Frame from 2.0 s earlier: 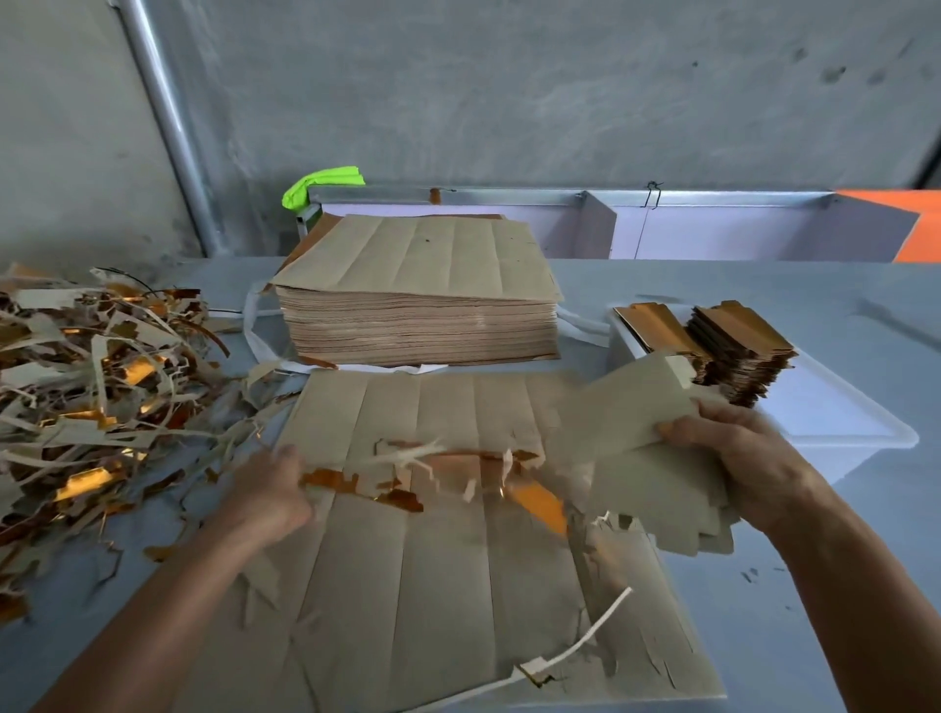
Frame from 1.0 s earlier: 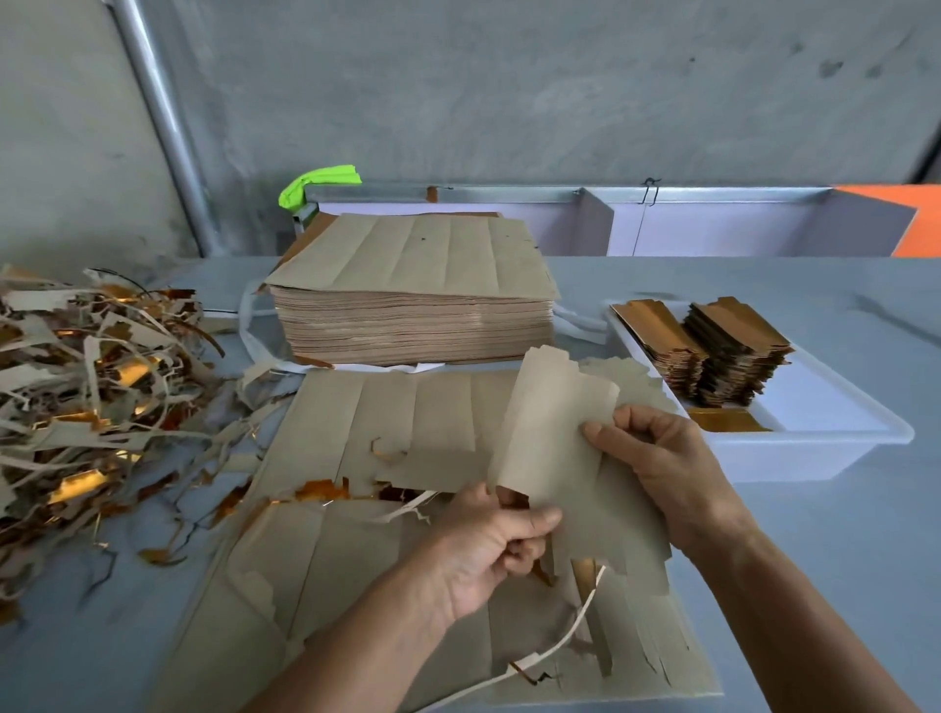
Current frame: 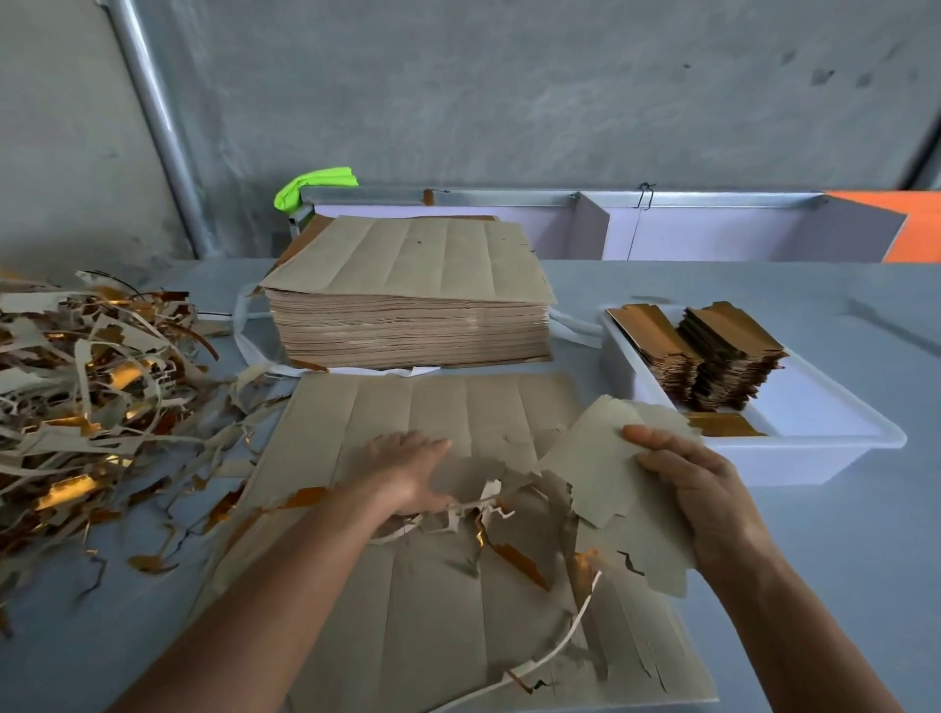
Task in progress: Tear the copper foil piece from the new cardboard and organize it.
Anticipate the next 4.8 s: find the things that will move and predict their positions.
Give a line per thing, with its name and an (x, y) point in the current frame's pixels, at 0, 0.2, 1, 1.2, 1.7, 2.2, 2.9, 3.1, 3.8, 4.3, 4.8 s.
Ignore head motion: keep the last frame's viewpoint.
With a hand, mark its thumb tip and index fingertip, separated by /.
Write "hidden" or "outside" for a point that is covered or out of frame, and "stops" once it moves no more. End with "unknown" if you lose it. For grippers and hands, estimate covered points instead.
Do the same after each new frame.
first bunch of copper foil pieces: (620, 488) (626, 491) (537, 419) (575, 416) (645, 445) (613, 442) (614, 450) (590, 461) (525, 488) (501, 444) (510, 525)
torn cardboard and foil offcut frame: (463, 507) (469, 510) (449, 514) (438, 507) (422, 489) (389, 444) (308, 502) (320, 511) (299, 536) (297, 527) (297, 527)
left hand: (452, 495)/(446, 433) (447, 495)/(434, 454) (514, 392)/(516, 376) (471, 400)/(458, 397) (345, 436)/(350, 439) (534, 520)/(480, 469) (234, 294)/(231, 266) (375, 425)/(359, 394) (319, 428)/(346, 429) (471, 465)/(469, 450) (512, 577)/(489, 511)
right hand: (630, 450)/(621, 438) (627, 450)/(623, 442) (536, 358)/(517, 397) (572, 374)/(592, 402) (658, 410)/(677, 439) (627, 407)/(642, 432) (630, 417)/(643, 445) (601, 427)/(615, 451) (534, 461)/(532, 432) (494, 472)/(574, 384) (530, 539)/(532, 511)

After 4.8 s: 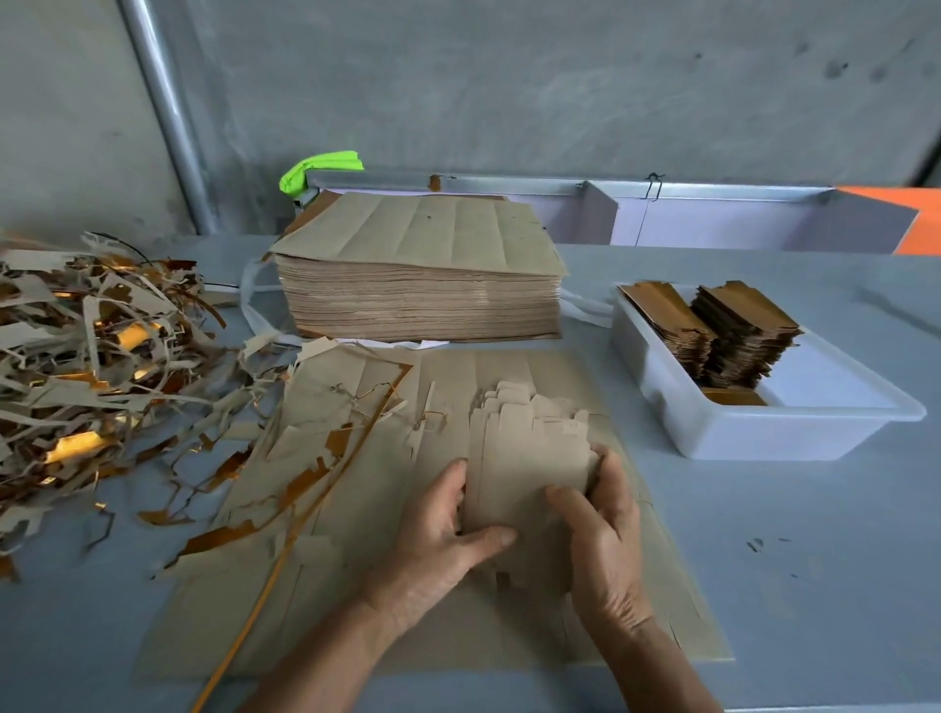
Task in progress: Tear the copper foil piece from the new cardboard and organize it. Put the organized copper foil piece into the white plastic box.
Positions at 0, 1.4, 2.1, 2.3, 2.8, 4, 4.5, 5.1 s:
first bunch of copper foil pieces: (526, 482) (534, 478) (535, 469) (541, 461) (539, 471) (558, 412) (686, 343) (762, 344)
left hand: (527, 533)/(504, 470) (501, 417)/(504, 453) (486, 428)/(493, 412) (483, 474)/(474, 420) (457, 431)/(473, 413) (513, 399)/(517, 381) (640, 348)/(639, 329) (699, 332)/(692, 321)
right hand: (547, 495)/(549, 468) (564, 435)/(565, 447) (562, 455)/(569, 432) (573, 465)/(571, 452) (575, 464)/(574, 452) (604, 423)/(600, 404) (748, 357)/(748, 339) (823, 365)/(821, 347)

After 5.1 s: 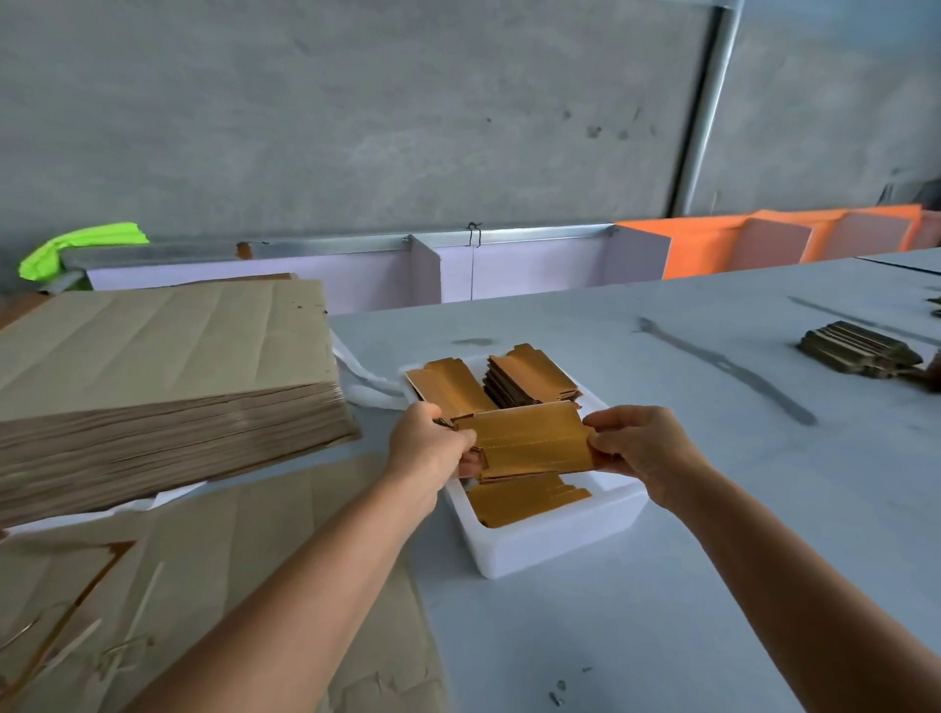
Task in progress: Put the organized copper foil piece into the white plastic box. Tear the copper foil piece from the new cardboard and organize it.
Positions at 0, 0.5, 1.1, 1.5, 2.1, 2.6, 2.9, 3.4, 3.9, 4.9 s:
first bunch of copper foil pieces: (526, 440) (497, 463) (516, 453) (519, 442) (541, 460) (533, 477) (523, 487) stops
torn cardboard and foil offcut frame: (51, 625) (51, 625) (51, 625) (51, 625) (51, 625) (51, 625) (51, 625) (51, 625) (51, 625) outside
left hand: (469, 432)/(461, 419) (403, 437)/(407, 442) (157, 507)/(120, 493) (490, 448)/(478, 439) (484, 467)/(492, 445) (549, 492)/(502, 545) (568, 515)/(494, 565) unknown
right hand: (589, 445)/(582, 428) (559, 440)/(551, 426) (581, 442)/(573, 427) (582, 441)/(578, 427) (589, 460)/(579, 448) (576, 474)/(568, 460) (571, 468)/(580, 464) (569, 441)/(572, 454) outside outside

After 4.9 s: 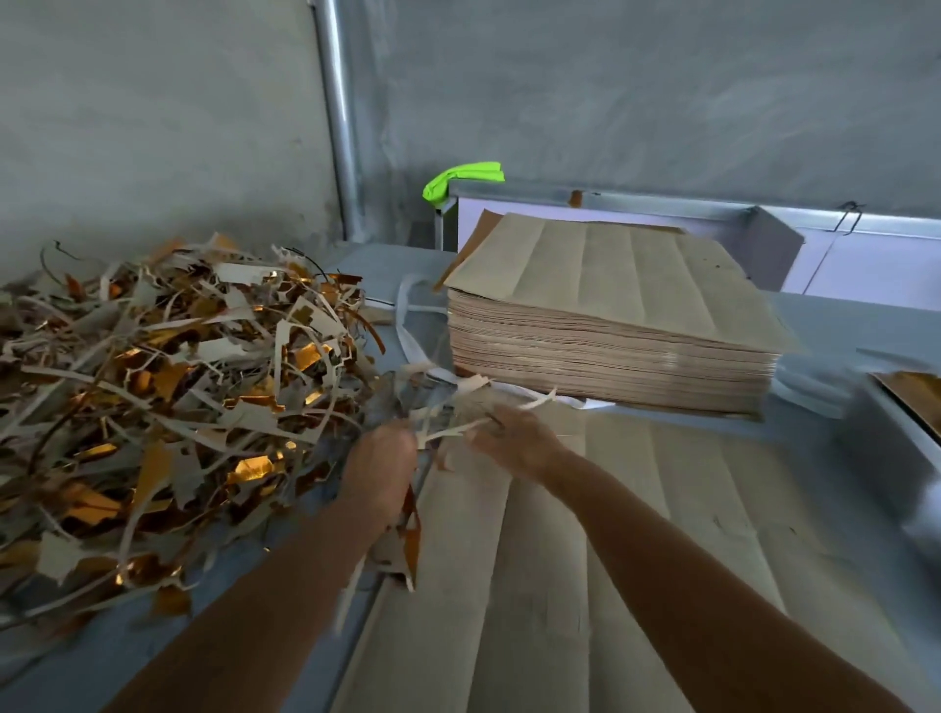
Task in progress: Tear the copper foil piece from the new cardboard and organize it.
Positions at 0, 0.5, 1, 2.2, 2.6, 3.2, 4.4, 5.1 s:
large die-cut cardboard sheet: (617, 573) (617, 573) (617, 573) (617, 573) (587, 577) (583, 566) (593, 610) (607, 606)
left hand: (406, 431)/(406, 441) (361, 409)/(358, 400) (381, 450)/(385, 417) (642, 627)/(616, 539) outside/(676, 634) outside/(653, 685) outside/(878, 666) outside

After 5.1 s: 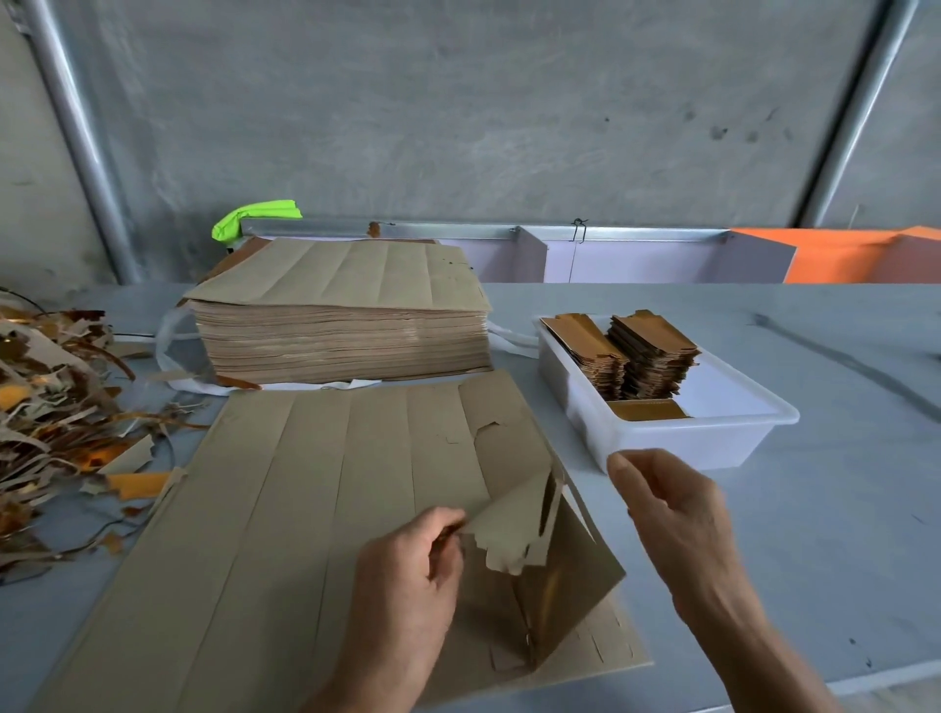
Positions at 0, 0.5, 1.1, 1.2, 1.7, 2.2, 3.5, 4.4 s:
large die-cut cardboard sheet: (360, 529) (354, 520) (353, 515) (349, 522) (347, 516) (352, 504) (370, 527) (362, 497)
second bunch of copper foil pieces: (522, 537) (529, 543) (484, 542) (481, 569) (480, 570) (502, 561) (590, 483) (502, 443)
left hand: (452, 536)/(471, 510) (480, 591)/(489, 582) (460, 508)/(473, 544) (453, 521)/(458, 551) (467, 514)/(457, 549) (500, 519)/(516, 529) (422, 455)/(433, 444) (427, 451)/(465, 442)
right hand: (609, 450)/(605, 462) (545, 533)/(536, 494) (497, 588)/(497, 567) (526, 536)/(532, 548) (556, 507)/(528, 499) (508, 530)/(523, 528) (612, 455)/(606, 435) (519, 457)/(492, 444)

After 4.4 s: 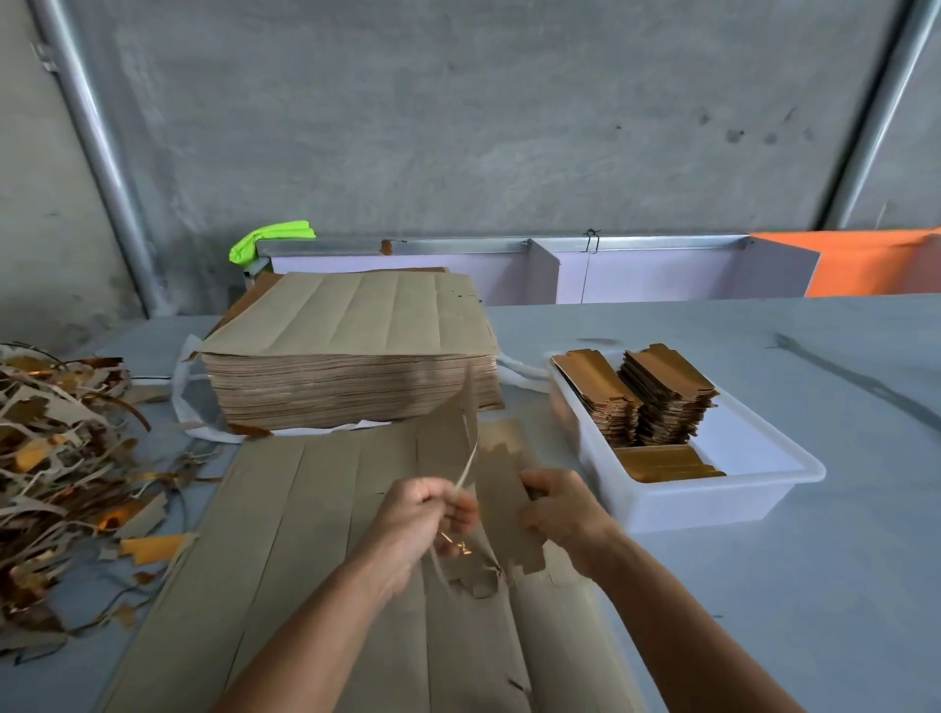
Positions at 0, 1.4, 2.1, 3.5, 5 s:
large die-cut cardboard sheet: (368, 573) (360, 575) (371, 572) (364, 583) (385, 565)
second bunch of copper foil pieces: (510, 507) (483, 517) (492, 439) (517, 466) (502, 448)
left hand: (434, 517)/(472, 510) (406, 437)/(408, 470) (456, 435)/(465, 466) (416, 393)/(420, 440) (355, 385)/(376, 415)
right hand: (528, 522)/(500, 508) (490, 487)/(487, 488) (459, 445)/(457, 433) (534, 440)/(541, 372) (520, 453)/(511, 443)

